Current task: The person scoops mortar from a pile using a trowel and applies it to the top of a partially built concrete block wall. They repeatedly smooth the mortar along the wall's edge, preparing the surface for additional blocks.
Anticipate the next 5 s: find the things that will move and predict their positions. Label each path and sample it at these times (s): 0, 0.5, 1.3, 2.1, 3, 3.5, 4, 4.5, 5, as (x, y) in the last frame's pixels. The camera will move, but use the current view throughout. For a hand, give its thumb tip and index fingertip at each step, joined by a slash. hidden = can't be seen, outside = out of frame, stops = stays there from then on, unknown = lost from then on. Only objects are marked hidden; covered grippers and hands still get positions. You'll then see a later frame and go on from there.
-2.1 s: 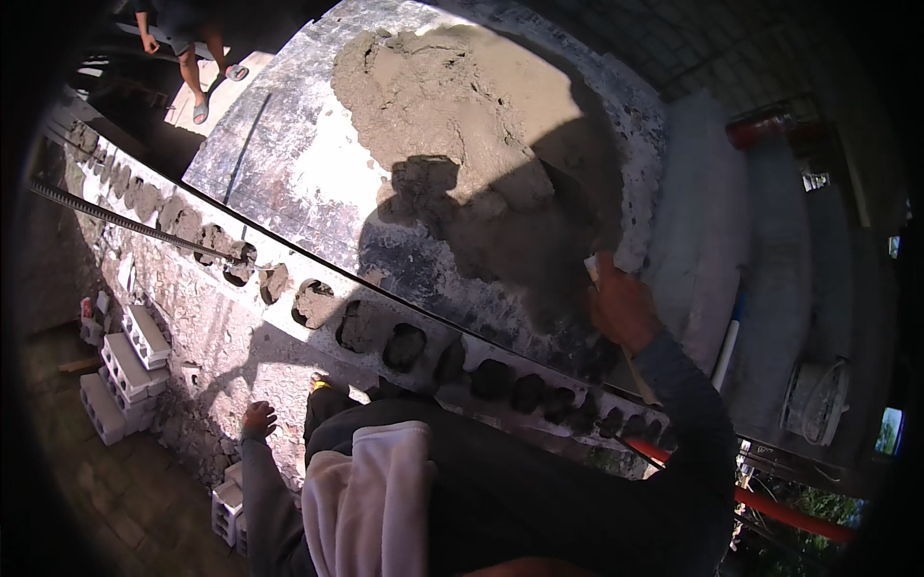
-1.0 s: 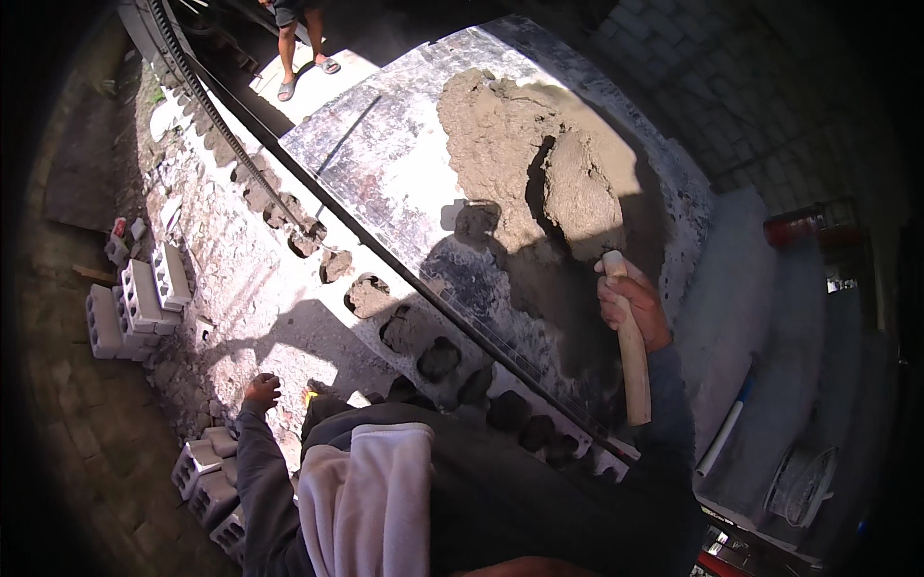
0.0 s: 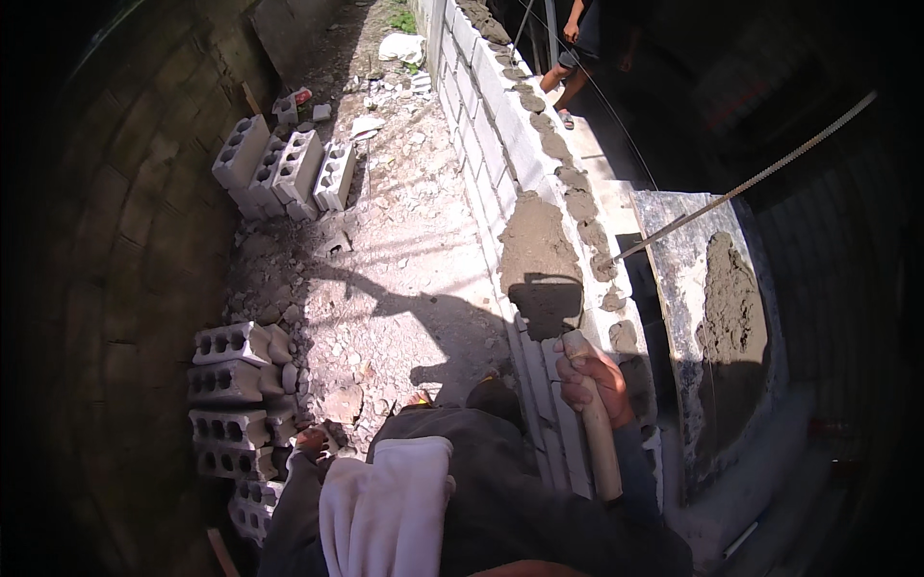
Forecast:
masonry trowel with wooden handle: (569, 335) (535, 153) (532, 57) (521, 68) (531, 81) (513, 93) (513, 131) (471, 325) (675, 410)
left hand: (324, 433)/(328, 433) (341, 381)/(344, 383) (339, 241)/(342, 245) (425, 108)/(425, 111) (493, 55)/(504, 47) (484, 65)/(493, 53) (463, 81)/(476, 64) (403, 184)/(412, 188) (441, 235)/(448, 236)
right hand: (581, 364)/(562, 350) (539, 164)/(526, 162) (528, 62)/(528, 63) (518, 82)/(530, 70) (527, 96)/(535, 84) (500, 105)/(518, 98) (478, 145)/(507, 136) (416, 313)/(445, 328) (642, 391)/(653, 406)

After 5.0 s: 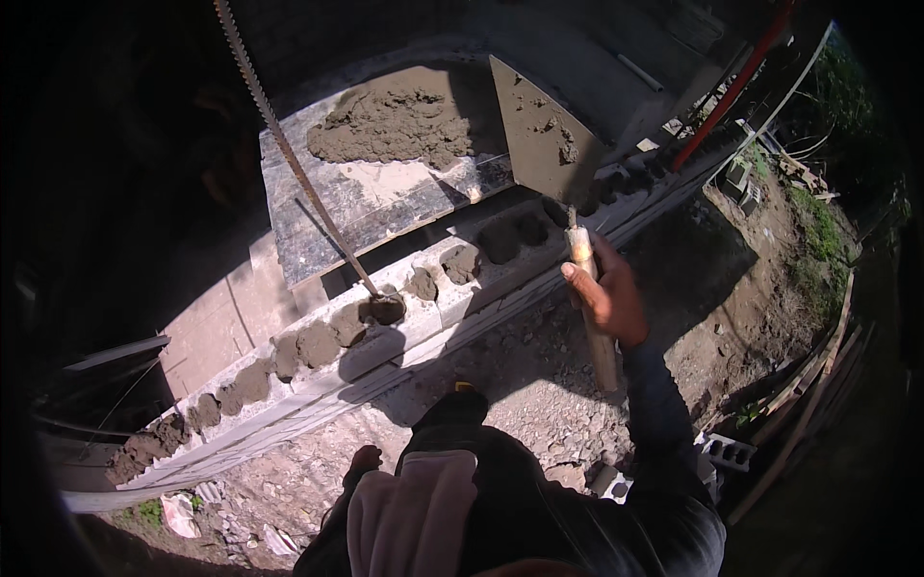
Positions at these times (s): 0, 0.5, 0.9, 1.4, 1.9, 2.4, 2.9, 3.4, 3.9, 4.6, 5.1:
masonry trowel with wooden handle: (573, 219) (527, 78) (522, 105) (414, 126) (432, 105) (468, 104) (403, 107) (457, 90) (397, 120) (411, 98) (530, 119)
left hand: (384, 462)/(381, 454) (392, 415)/(390, 410) (524, 479)/(525, 483) (499, 443)/(492, 449) (512, 418)/(507, 419) (567, 436)/(565, 439) (504, 429)/(497, 435) (512, 431)/(508, 436) (575, 441)/(570, 445) (537, 437)/(534, 441) (539, 449)/(527, 451)
right hand: (563, 271)/(567, 244) (545, 82)/(555, 79) (527, 96)/(545, 98) (412, 124)/(430, 129) (453, 110)/(449, 102) (469, 101)/(483, 108) (407, 101)/(415, 112) (473, 98)/(471, 94) (398, 118)/(410, 123) (414, 92)/(421, 105) (541, 101)/(546, 125)

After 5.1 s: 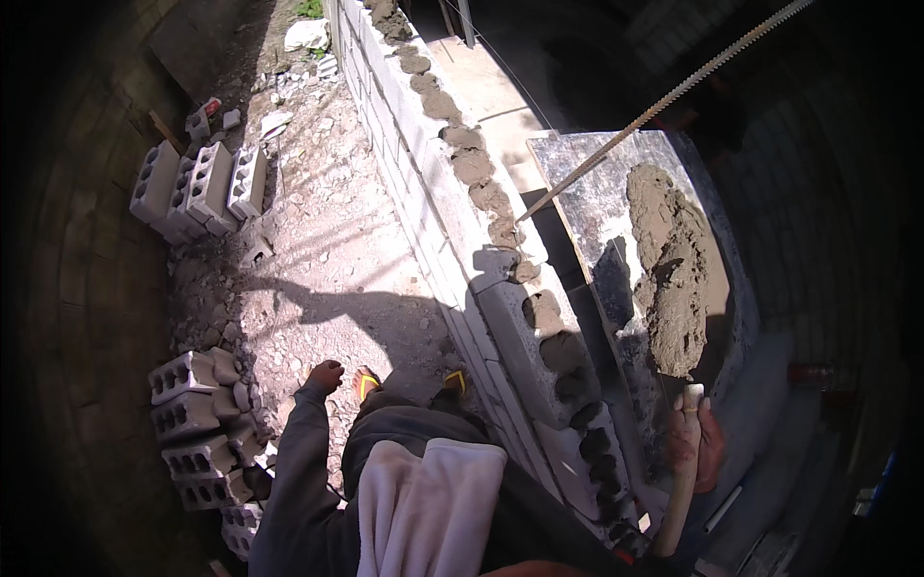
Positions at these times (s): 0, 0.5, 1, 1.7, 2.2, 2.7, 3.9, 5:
masonry trowel with wooden handle: (692, 387) (441, 313) (423, 76) (427, 62) (442, 63) (422, 83) (416, 99) (735, 340)
left hand: (343, 375)/(344, 363) (274, 406)/(276, 403) (305, 392)/(305, 391) (293, 175)/(293, 177) (390, 52)/(386, 36) (401, 56)/(401, 38) (279, 257)/(276, 250) (339, 333)/(333, 330)
right hand: (709, 399)/(686, 402) (463, 320)/(441, 330) (423, 77)/(421, 89) (421, 81)/(435, 66) (425, 77)/(447, 72) (406, 100)/(431, 81) (401, 105)/(413, 109) (728, 352)/(738, 357)

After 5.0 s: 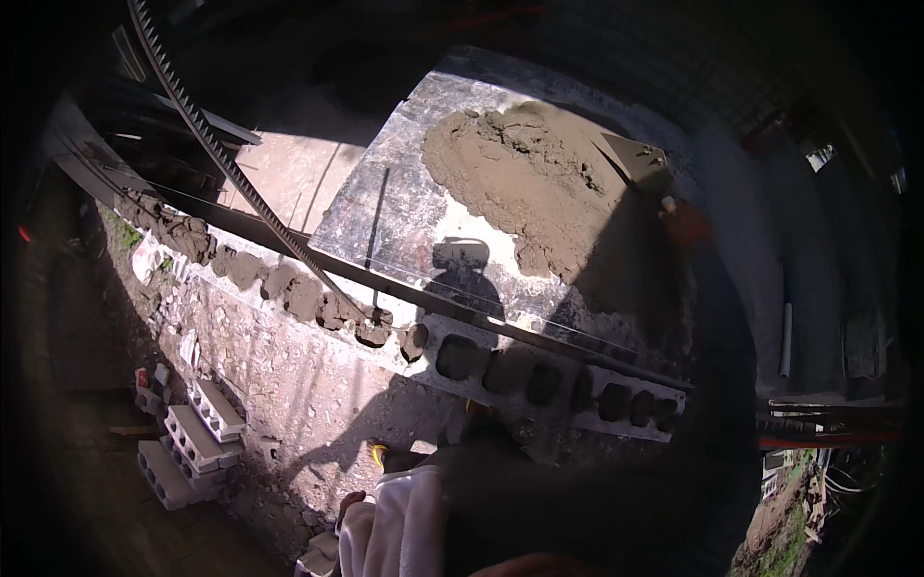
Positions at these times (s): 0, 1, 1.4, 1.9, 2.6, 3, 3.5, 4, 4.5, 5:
masonry trowel with wooden handle: (658, 193) (549, 116) (502, 138) (656, 173) (686, 276) (567, 239) (596, 239) (595, 256) (591, 212) (677, 279)
left hand: (355, 484)/(352, 483) (395, 519)/(387, 516) (376, 493)/(368, 492) (410, 518)/(410, 519) (398, 524)/(399, 525) (363, 503)/(358, 502) (379, 479)/(377, 478) (410, 534)/(411, 534) (374, 492)/(369, 492) (399, 488)/(399, 488)
right hand: (662, 213)/(676, 204) (574, 130)/(568, 118) (535, 142)/(520, 130) (674, 197)/(671, 181) (691, 303)/(689, 294) (572, 264)/(575, 257) (610, 268)/(615, 250) (606, 287)/(602, 280) (595, 242)/(594, 234) (684, 311)/(680, 298)

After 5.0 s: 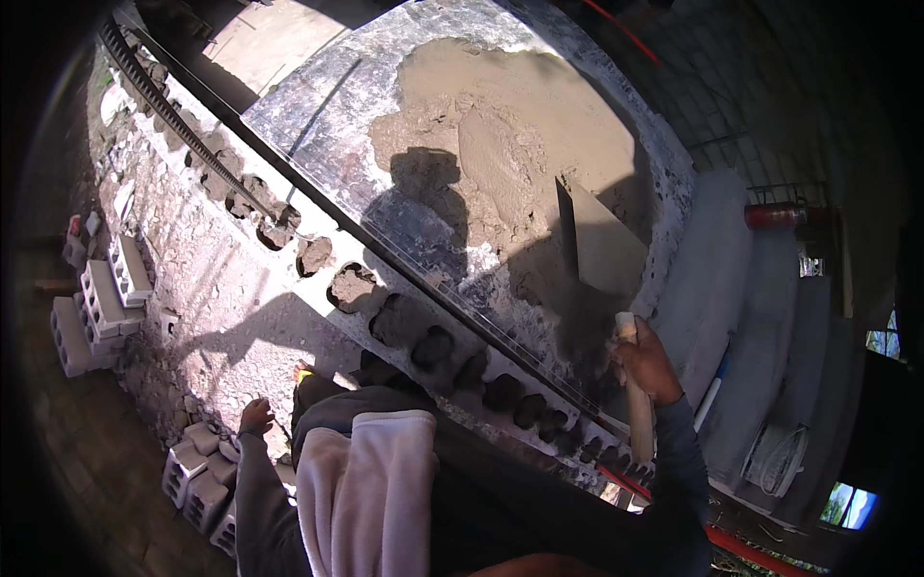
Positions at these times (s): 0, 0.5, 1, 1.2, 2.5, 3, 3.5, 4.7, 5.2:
masonry trowel with wooden handle: (622, 310) (508, 173) (574, 236) (573, 298) (158, 108) (176, 146) (171, 126) (134, 148) (154, 182)
left hand: (266, 401)/(267, 401) (235, 397)/(231, 392) (256, 389)/(252, 388) (253, 386)/(250, 382) (226, 442)/(231, 441) (161, 390)/(166, 390) (119, 218)/(123, 212) (162, 369)/(166, 370) (161, 356)/(165, 354)
right hand: (614, 347)/(616, 331) (518, 197)/(510, 196) (586, 270)/(570, 261) (588, 343)/(568, 327) (155, 133)/(166, 117) (174, 183)/(187, 139) (168, 162)/(184, 124) (126, 185)/(145, 144) (145, 214)/(166, 174)

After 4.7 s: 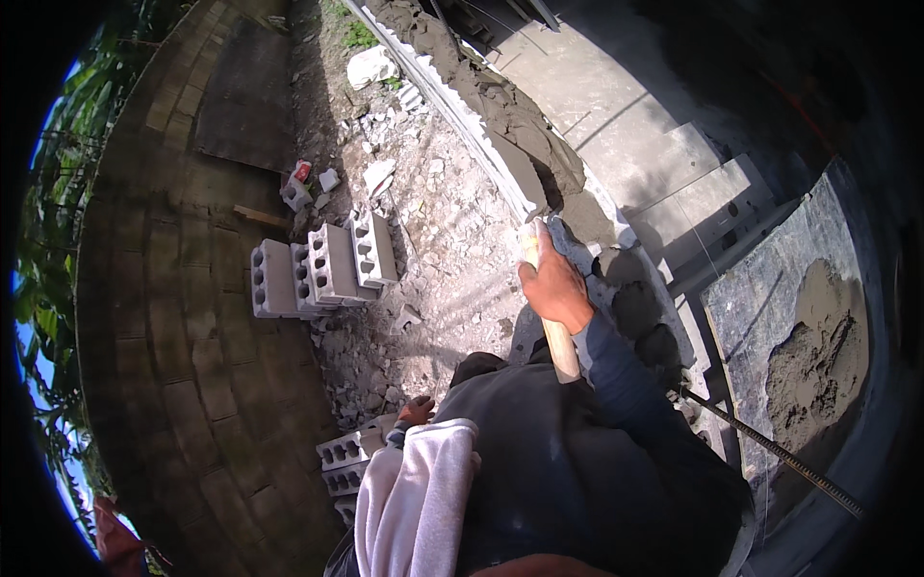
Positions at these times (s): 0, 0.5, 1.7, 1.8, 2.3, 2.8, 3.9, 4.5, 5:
masonry trowel with wooden handle: (536, 222) (576, 295) (799, 489) (802, 466) (794, 431) (783, 515) (847, 424) (795, 528) (827, 478)
left hand: (435, 402)/(432, 397) (430, 382)/(430, 376) (531, 419)/(527, 408) (527, 435)/(523, 422) (534, 461)/(530, 453) (524, 488)/(524, 482) (559, 427)/(551, 412) (515, 480)/(512, 478) (511, 455)/(506, 448)
right hand: (524, 268)/(549, 222) (557, 326)/(590, 290) (792, 500)/(792, 492) (796, 472)/(787, 472) (797, 431)/(788, 435) (781, 524)/(777, 522) (842, 440)/(843, 436) (783, 538)/(784, 538) (818, 482)/(820, 482)

